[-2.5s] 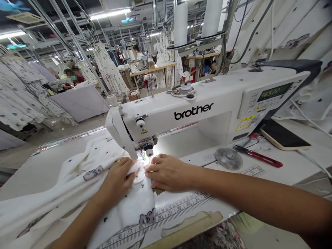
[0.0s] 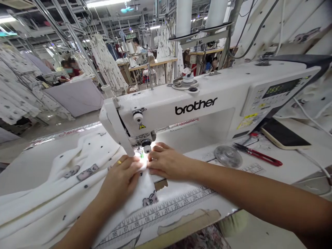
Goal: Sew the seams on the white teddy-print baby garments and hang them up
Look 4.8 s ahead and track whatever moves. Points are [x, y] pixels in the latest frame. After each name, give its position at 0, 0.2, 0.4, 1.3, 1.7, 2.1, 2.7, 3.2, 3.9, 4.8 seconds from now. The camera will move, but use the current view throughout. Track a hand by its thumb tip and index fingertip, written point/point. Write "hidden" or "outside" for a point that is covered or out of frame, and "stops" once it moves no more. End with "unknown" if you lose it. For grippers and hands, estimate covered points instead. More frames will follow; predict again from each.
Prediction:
white teddy-print baby garment: [83, 187] [82, 187] [79, 187] [68, 192] [67, 194] [71, 192] [70, 194] [70, 194] [77, 187] [71, 182]
left hand: [137, 169]/[144, 167] [137, 173]/[146, 168] [134, 172]/[145, 165] [117, 172]/[119, 167] [119, 169]/[120, 166] [129, 181]/[135, 178] [144, 185]/[149, 184] [151, 193]/[156, 189] [138, 190]/[150, 184] [134, 175]/[145, 170]
right hand: [149, 172]/[148, 168] [150, 173]/[148, 168] [149, 175]/[146, 165] [154, 201]/[150, 196] [156, 201]/[155, 197] [157, 199]/[155, 196] [160, 195]/[160, 192] [161, 196]/[161, 191] [156, 189]/[155, 183] [151, 177]/[147, 173]

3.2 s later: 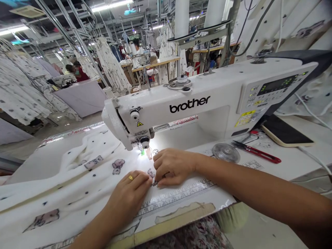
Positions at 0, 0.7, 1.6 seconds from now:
white teddy-print baby garment: [78, 183] [83, 178] [78, 174]
left hand: [149, 186]/[154, 183] [138, 183]/[149, 179] [135, 170]/[145, 166]
right hand: [159, 188]/[160, 185] [154, 182]/[154, 177] [150, 172]/[147, 168]

